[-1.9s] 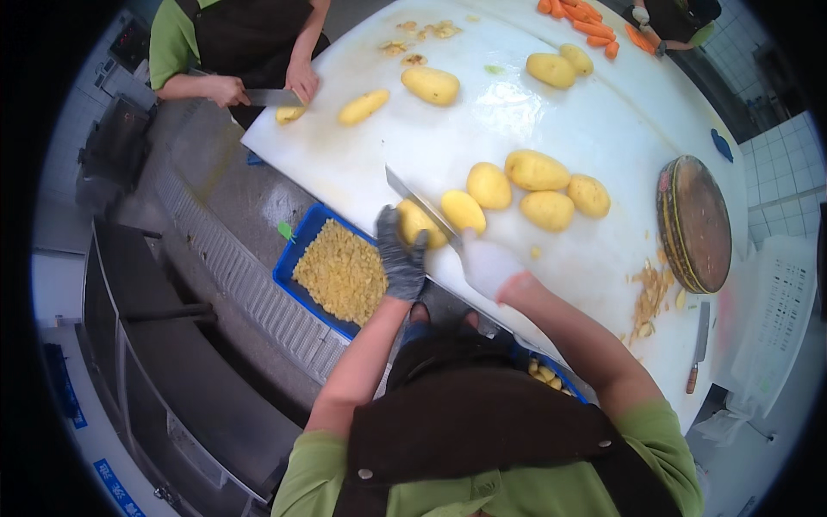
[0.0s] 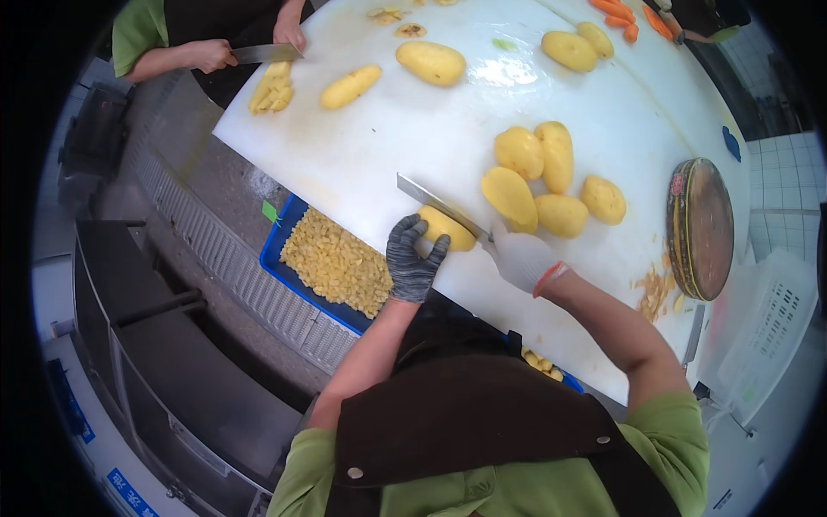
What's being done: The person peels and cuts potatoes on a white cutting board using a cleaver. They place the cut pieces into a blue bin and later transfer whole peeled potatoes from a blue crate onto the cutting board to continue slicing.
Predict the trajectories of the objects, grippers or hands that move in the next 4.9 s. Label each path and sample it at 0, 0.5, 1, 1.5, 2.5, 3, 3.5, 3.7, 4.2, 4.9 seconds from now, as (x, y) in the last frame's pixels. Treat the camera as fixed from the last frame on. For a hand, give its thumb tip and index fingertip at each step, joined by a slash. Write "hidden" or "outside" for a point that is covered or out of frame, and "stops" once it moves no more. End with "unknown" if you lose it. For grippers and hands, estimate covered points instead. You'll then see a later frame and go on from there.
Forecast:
steel cleaver: (446, 211) (463, 225) (441, 208) (444, 226) (505, 214) (470, 233) (465, 238) (441, 236) (489, 222) (444, 218)
peeled potato: (446, 229) (444, 230) (444, 226) (444, 220) (448, 223) (439, 237) (437, 239) (438, 238) (430, 242) (425, 233)
left hand: (444, 239)/(424, 225) (444, 240)/(423, 225) (441, 236)/(422, 222) (439, 242)/(431, 238) (461, 251)/(434, 202) (435, 254)/(426, 233) (430, 261)/(428, 246) (433, 261)/(427, 245) (435, 261)/(419, 226) (424, 258)/(413, 244)
right hand: (494, 249)/(504, 243) (512, 264)/(523, 256) (489, 249)/(498, 241) (492, 261)/(503, 254) (533, 263)/(537, 254) (507, 274)/(515, 269) (506, 276)/(516, 270) (482, 275)/(492, 268) (518, 270)/(522, 255) (483, 267)/(488, 255)

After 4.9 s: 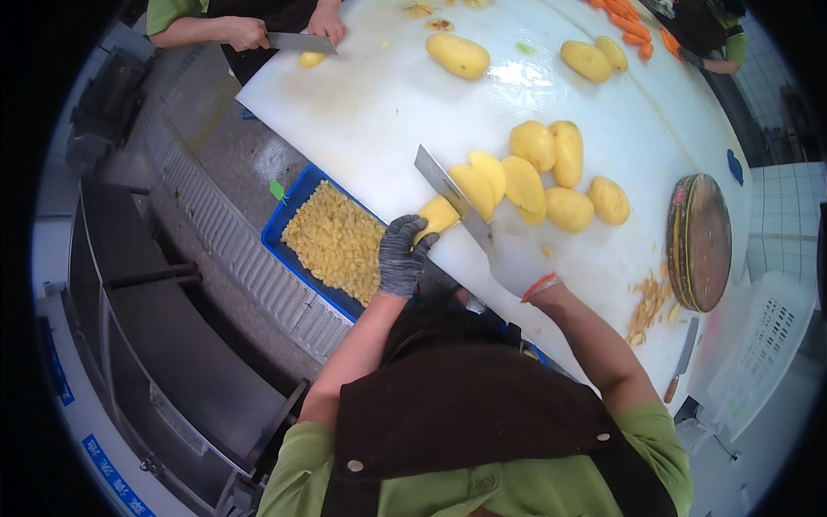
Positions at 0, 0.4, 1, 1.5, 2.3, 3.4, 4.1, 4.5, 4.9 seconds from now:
steel cleaver: (456, 202) (458, 205) (466, 207) (473, 218) (466, 213) (539, 205) (547, 224) (517, 236) (496, 243)
peeled potato: (435, 217) (429, 217) (425, 219) (422, 220) (419, 219) (434, 172) stops
flat potato slice: (473, 189) (473, 189) (473, 189) (473, 189) (473, 189) (473, 189) (507, 156) (506, 228) (496, 227)
left hand: (432, 241)/(423, 226) (434, 224)/(421, 207) (423, 198)/(418, 189) (430, 224)/(420, 204) (424, 230)/(410, 212) (494, 206)/(472, 170) (444, 151)/(460, 143) (457, 250)/(464, 234) (465, 249)/(465, 242)
right hand: (490, 253)/(496, 242) (494, 248)/(499, 237) (502, 250)/(507, 243) (509, 263)/(513, 252) (497, 254)/(505, 248) (550, 256)/(551, 251) (555, 276)/(557, 276) (541, 285)/(545, 279) (517, 293)/(524, 293)

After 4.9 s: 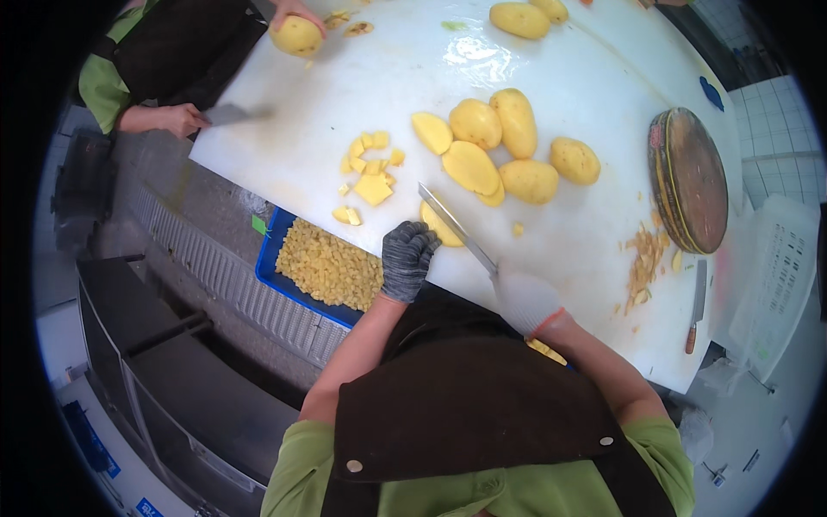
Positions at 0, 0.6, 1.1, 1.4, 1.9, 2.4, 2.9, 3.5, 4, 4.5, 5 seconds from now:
steel cleaver: (461, 233) (496, 209) (459, 225) (455, 233) (445, 237) (475, 222) (370, 161) (344, 218) (528, 202) (488, 216) (436, 214)
peeled potato: (371, 178) (371, 178) (371, 178) (371, 178) (371, 178) (371, 178) (329, 186) (276, 290) hidden hidden hidden
potato end slice: (432, 132) (432, 132) (432, 132) (432, 132) (432, 132) (432, 132) (432, 132) (432, 132) (432, 132) (394, 182) (399, 209)
flat potato slice: (441, 224) (448, 223) (434, 230) (431, 229) (430, 229) (431, 226) (384, 205) (290, 287) hidden hidden hidden
left hand: (435, 245)/(433, 238) (425, 224)/(446, 192) (438, 249)/(414, 221) (416, 251)/(406, 235) (411, 251)/(406, 243) (438, 253)/(425, 230) (413, 202)/(391, 175) (315, 261)/(298, 250) (412, 146)/(408, 114) (409, 196)/(383, 177) (392, 222)/(384, 210)
right hand: (493, 279)/(503, 277) (521, 259)/(527, 254) (492, 269)/(501, 265) (489, 276)/(499, 271) (482, 278)/(491, 273) (496, 273)/(502, 264) (415, 202)/(418, 192) (388, 253)/(388, 239) (536, 259)/(534, 253) (512, 271)/(515, 266) (482, 255)/(486, 245)

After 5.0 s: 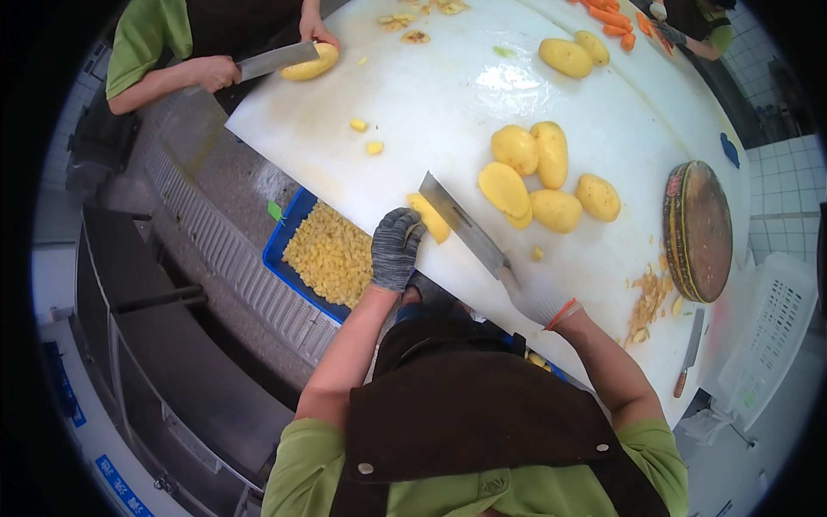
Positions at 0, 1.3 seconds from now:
left hand: (420, 228)/(415, 215) (431, 246)/(424, 233)

